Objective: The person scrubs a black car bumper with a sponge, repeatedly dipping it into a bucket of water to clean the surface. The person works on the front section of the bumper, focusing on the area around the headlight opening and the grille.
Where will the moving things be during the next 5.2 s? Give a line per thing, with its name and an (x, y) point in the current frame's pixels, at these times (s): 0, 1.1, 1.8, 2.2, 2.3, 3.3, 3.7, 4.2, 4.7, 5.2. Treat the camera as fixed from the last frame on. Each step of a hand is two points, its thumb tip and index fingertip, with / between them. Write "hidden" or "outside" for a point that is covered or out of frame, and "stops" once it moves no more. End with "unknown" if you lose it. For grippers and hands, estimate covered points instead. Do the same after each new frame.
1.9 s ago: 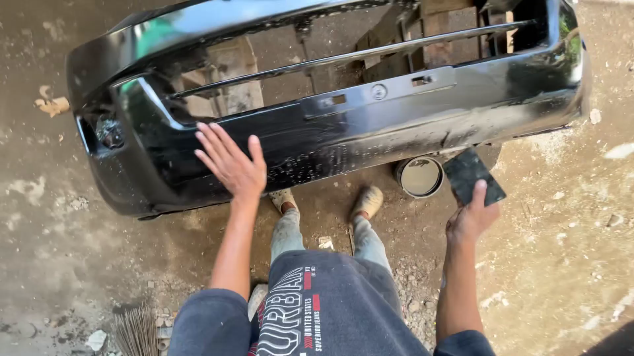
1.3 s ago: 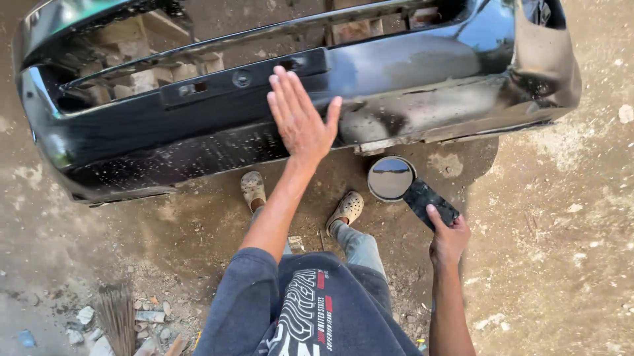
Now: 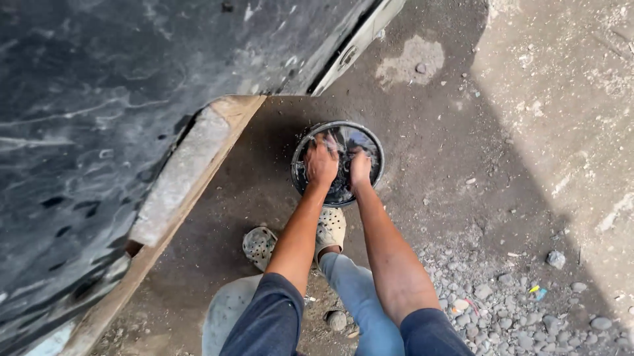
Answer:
dark grey sanding sponge: (344, 166) hidden outside outside outside outside outside outside outside outside
left hand: (330, 142)/(322, 138) outside/(1, 343) outside outside outside outside outside outside outside outside
right hand: (358, 149)/(353, 152) (2, 294)/outside outside outside outside outside outside outside outside outside

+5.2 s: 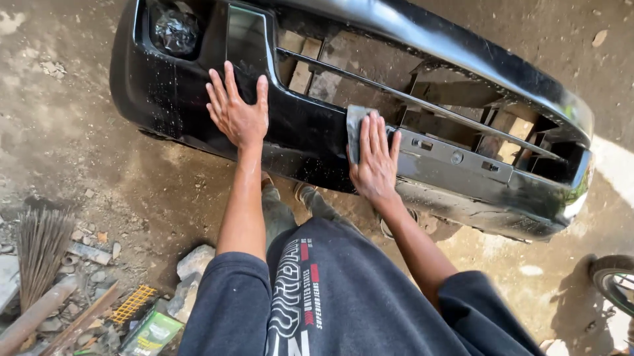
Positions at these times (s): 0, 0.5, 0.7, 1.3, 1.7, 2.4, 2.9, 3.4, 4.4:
dark grey sanding sponge: (362, 131) (372, 169) (367, 135) (381, 150) (381, 152) (289, 152) (298, 150) (307, 148) (289, 135)
right hand: (352, 154)/(371, 120) (363, 197)/(380, 155) (359, 149)/(380, 121) (365, 162)/(381, 132) (366, 171)/(381, 138) (294, 185)/(294, 136) (306, 187)/(305, 136) (310, 181)/(317, 132) (296, 167)/(295, 118)

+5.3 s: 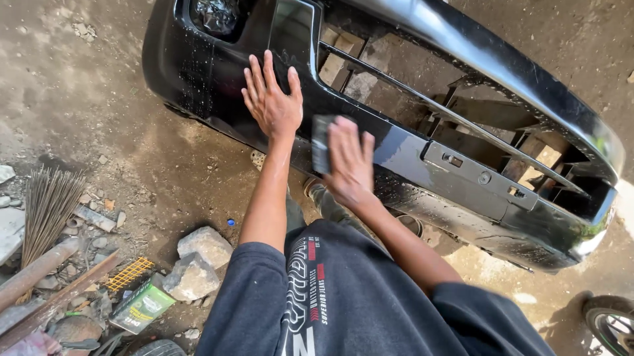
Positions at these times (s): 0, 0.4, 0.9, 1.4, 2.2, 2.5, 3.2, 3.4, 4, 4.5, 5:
dark grey sanding sponge: (328, 142) (364, 176) (348, 169) (329, 142) (362, 152) (320, 131) (382, 189) (357, 133) (405, 167) (417, 152) (505, 226)
left hand: (291, 72)/(266, 52) (290, 71)/(263, 52) (292, 73)/(266, 53) (289, 72)/(262, 53) (289, 71)/(261, 59) (287, 72)/(262, 61) (289, 71)/(266, 62) (290, 70)/(266, 60) (295, 71)/(272, 62) (299, 77)/(277, 66) (388, 152)/(369, 121)
right hand: (332, 173)/(337, 124) (365, 205)/(373, 161) (348, 196)/(357, 154) (326, 172)/(338, 123) (361, 180)/(365, 130) (332, 160)/(328, 107) (377, 216)/(393, 170) (356, 165)/(375, 116) (391, 187)/(422, 153) (401, 161)/(431, 140) (509, 235)/(497, 219)

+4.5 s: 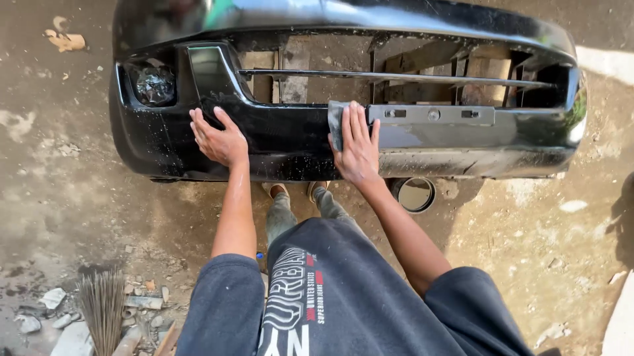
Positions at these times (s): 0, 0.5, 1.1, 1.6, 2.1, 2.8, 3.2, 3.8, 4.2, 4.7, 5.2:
dark grey sanding sponge: (342, 124) (451, 154) (550, 151) (447, 170) (262, 189) (244, 192) (228, 178) (221, 167) (223, 171) (219, 171) (213, 165)
left hand: (217, 108)/(197, 107) (321, 135)/(287, 117) (516, 181)/(504, 151) (381, 168)/(351, 152) (268, 189)/(245, 171) (265, 179)/(226, 167) (255, 171)/(218, 158) (247, 159)/(211, 144) (245, 158)/(210, 140) (245, 163)/(209, 146) (235, 156)/(203, 141)
right hand: (332, 138)/(349, 108) (455, 160)/(443, 150) (566, 152)/(553, 142) (460, 171)/(453, 164) (335, 172)/(336, 162) (290, 154)/(296, 142) stops

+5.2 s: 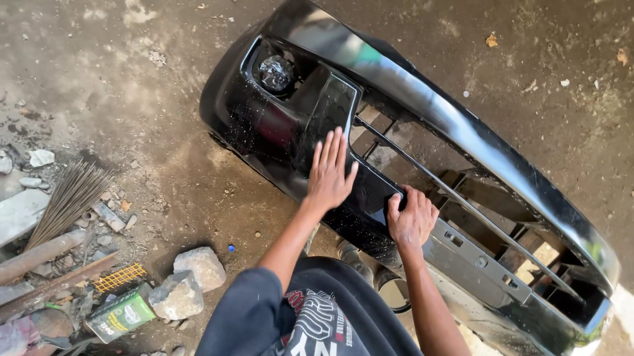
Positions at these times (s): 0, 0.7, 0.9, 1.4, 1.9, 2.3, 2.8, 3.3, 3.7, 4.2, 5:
dark grey sanding sponge: (332, 156) (342, 98) (324, 163) (311, 169) (316, 162) (332, 116) (337, 130) (329, 123) (332, 89) (332, 92) (317, 172)
left hand: (355, 163)/(341, 133) (365, 105)/(343, 78) (353, 169)/(330, 140) (341, 165)/(323, 137) (342, 165)/(323, 138) (359, 115)/(335, 92) (364, 132)/(340, 107) (357, 124)/(328, 100) (360, 91)/(331, 70) (359, 93)/(335, 70) (343, 175)/(321, 149)

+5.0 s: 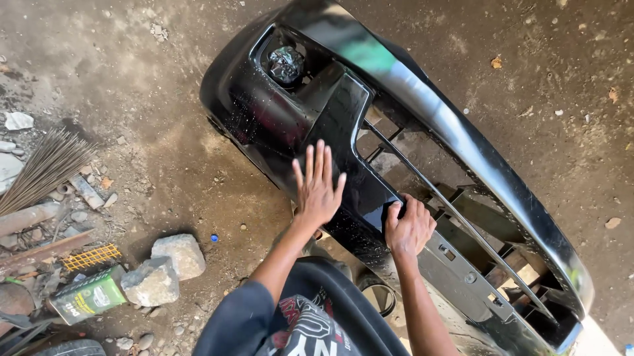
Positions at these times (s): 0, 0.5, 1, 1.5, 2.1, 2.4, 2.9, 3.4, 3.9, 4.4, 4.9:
dark grey sanding sponge: (317, 168) (336, 185) (322, 168) (322, 139) (323, 166) (333, 123) (345, 133) (344, 154) (342, 154) (342, 149) (336, 167)
left hand: (343, 175)/(324, 146) (360, 185)/(341, 155) (351, 176)/(331, 148) (349, 138)/(325, 116) (353, 172)/(328, 145) (361, 130)/(337, 103) (374, 142)/(354, 112) (374, 162)/(353, 131) (368, 164)/(353, 132) (366, 169)/(359, 132) (354, 186)/(354, 147)
right hand: (397, 203)/(404, 195) (397, 192)/(404, 186) (395, 191)/(403, 184) (393, 193)/(400, 186) (395, 195)/(403, 188) (397, 195)/(404, 188) (397, 193)/(406, 187) (398, 195)/(406, 188) (399, 197)/(407, 191) (401, 207)/(407, 199) (401, 193)/(406, 203)

